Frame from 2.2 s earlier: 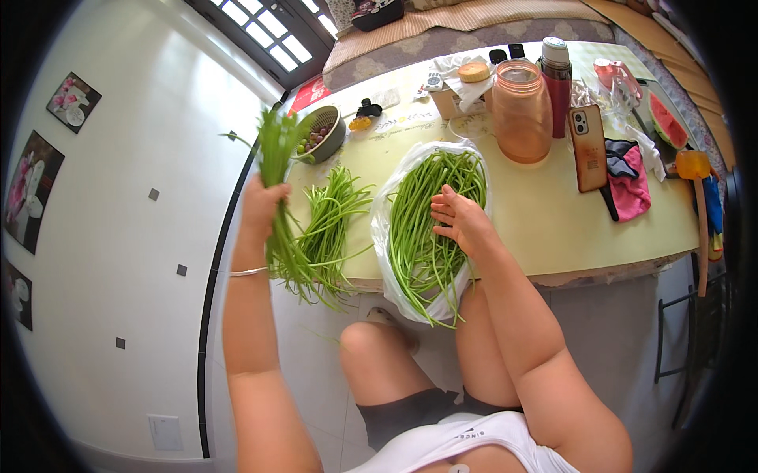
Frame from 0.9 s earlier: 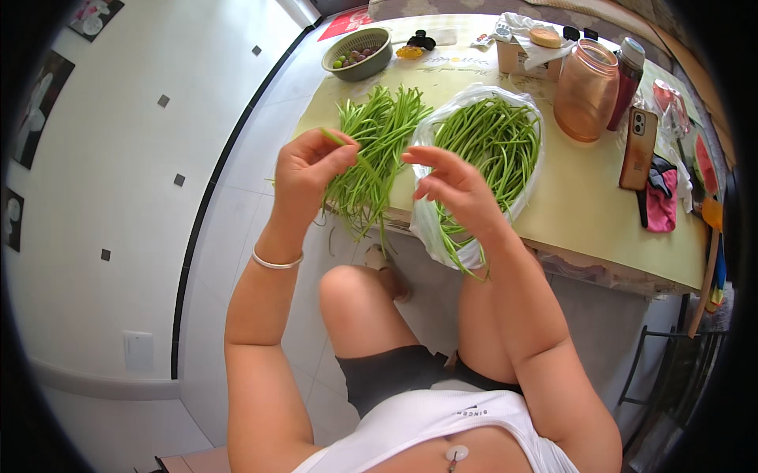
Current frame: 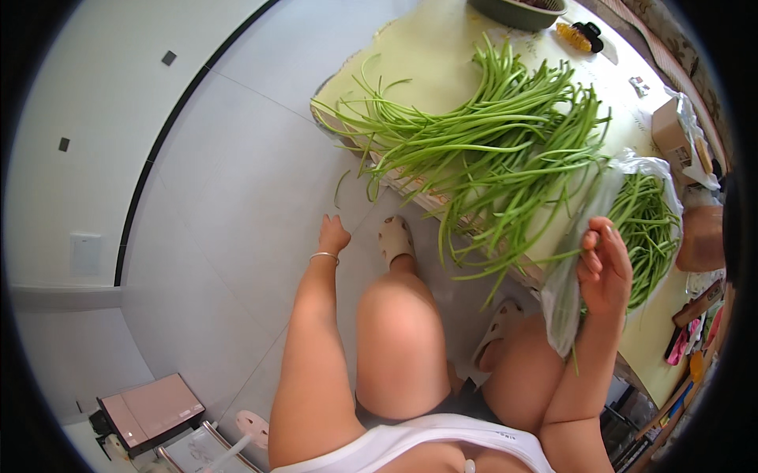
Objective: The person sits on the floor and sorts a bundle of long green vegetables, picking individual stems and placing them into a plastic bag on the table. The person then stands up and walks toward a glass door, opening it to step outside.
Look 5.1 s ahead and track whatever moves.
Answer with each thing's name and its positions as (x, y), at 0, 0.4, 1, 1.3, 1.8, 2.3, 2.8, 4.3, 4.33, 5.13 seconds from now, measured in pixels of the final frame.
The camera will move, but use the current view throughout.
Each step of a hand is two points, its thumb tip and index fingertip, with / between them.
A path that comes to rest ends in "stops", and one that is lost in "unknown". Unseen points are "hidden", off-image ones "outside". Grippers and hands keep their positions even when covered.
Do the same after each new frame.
long green stem: (566, 254) (579, 270) (580, 247) (586, 257) (573, 289) (584, 278) hidden hidden hidden hidden
thin curved green stem: (339, 188) (331, 190) (352, 263) (290, 192) hidden hidden hidden hidden hidden hidden
small bunch of green stems: hidden hidden hidden hidden hidden hidden hidden (621, 198) (622, 200) (618, 218)
left hand: (340, 230)/(336, 217) (349, 220)/(340, 206) (351, 280)/(353, 276) (306, 250)/(302, 230) (552, 174)/(544, 141) (613, 257)/(608, 249) (567, 111)/(551, 94) (604, 202)/(603, 195) (607, 208)/(607, 203) (602, 199)/(597, 190)
right hand: (610, 229)/(596, 219) (623, 220)/(610, 214) (598, 241)/(586, 216) (604, 253)/(598, 226) (588, 277)/(580, 252) (587, 277)/(576, 262) (608, 246)/(596, 227) (618, 215)/(605, 200) (622, 214)/(608, 200) (623, 217)/(615, 208)

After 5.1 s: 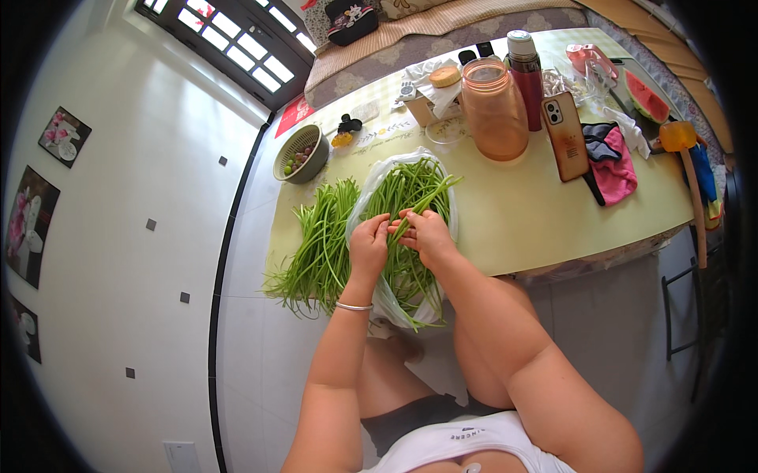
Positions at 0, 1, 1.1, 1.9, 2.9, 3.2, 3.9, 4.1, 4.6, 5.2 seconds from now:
small wooden chair: hidden hidden hidden hidden hidden hidden (587, 433) (586, 439) (561, 411) (547, 403)
left hand: (385, 222)/(387, 218) (374, 224)/(371, 220) (375, 230)/(370, 227) (389, 220)/(386, 214) (376, 264)/(364, 247) (347, 317)/(326, 300) (359, 376)/(337, 365) (361, 370)/(340, 357) (366, 385)/(361, 367) (345, 397)/(353, 381)
right hand: (409, 212)/(402, 214) (408, 207)/(401, 214) (410, 206)/(403, 215) (405, 212)/(400, 216) (377, 242)/(380, 225) (413, 201)/(420, 228) (538, 377)/(546, 358) (576, 432)/(583, 414) (578, 424)/(583, 412) (593, 424)/(594, 419)

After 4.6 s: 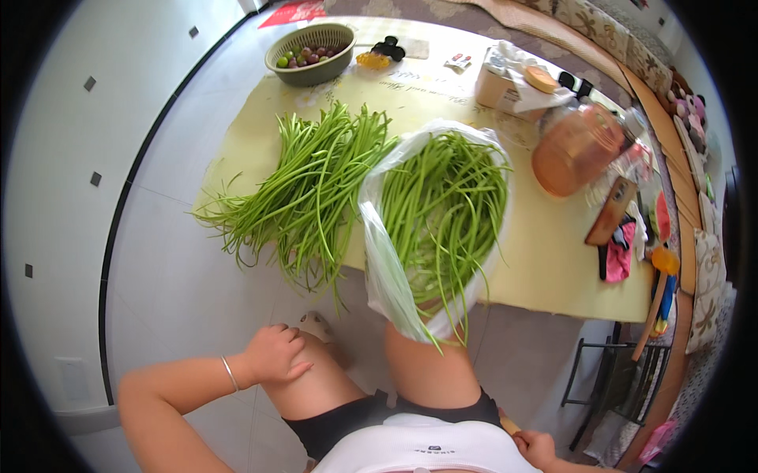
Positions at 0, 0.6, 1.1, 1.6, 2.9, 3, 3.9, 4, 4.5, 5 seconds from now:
small wooden chair: (512, 433) (496, 423) (422, 422) (422, 422) (422, 422) (422, 422) (422, 422) (422, 422) hidden hidden
green grape: hidden hidden hidden hidden hidden (302, 86) (320, 7) outside hidden hidden
left hand: (305, 367)/(300, 344) (279, 379)/(288, 359) (294, 429)/(288, 433) (209, 457)/(217, 467) (71, 184)/(71, 187) (78, 147)/(80, 150) (114, 102)/(112, 108) (128, 91)/(125, 98) outside outside
right hand: (511, 443)/(514, 433) (517, 443)/(517, 439) (529, 385)/(526, 383) (508, 303)/(506, 305) (291, 90)/(295, 93) (293, 87)/(298, 92) (318, 6)/(322, 8) outside unknown

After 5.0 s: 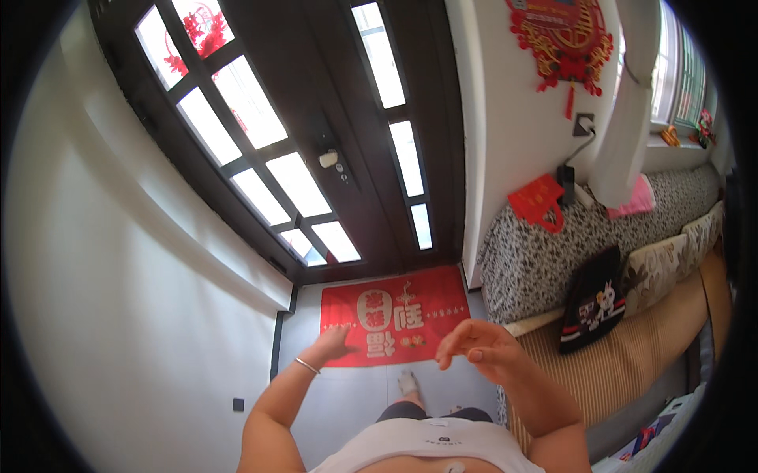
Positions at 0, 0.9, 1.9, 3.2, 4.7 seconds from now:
dark door with glass panes: (261, 130) (271, 127) (182, 268) (178, 215) hidden
left hand: (358, 346)/(348, 326) (326, 161)/(338, 169) (280, 388)/(284, 380) (253, 226)/(258, 232) (366, 119)/(370, 117)
right hand: (471, 353)/(451, 348) (530, 346)/(528, 348) (405, 237)/(406, 242) (381, 213)/(383, 216) (409, 182)/(408, 185)

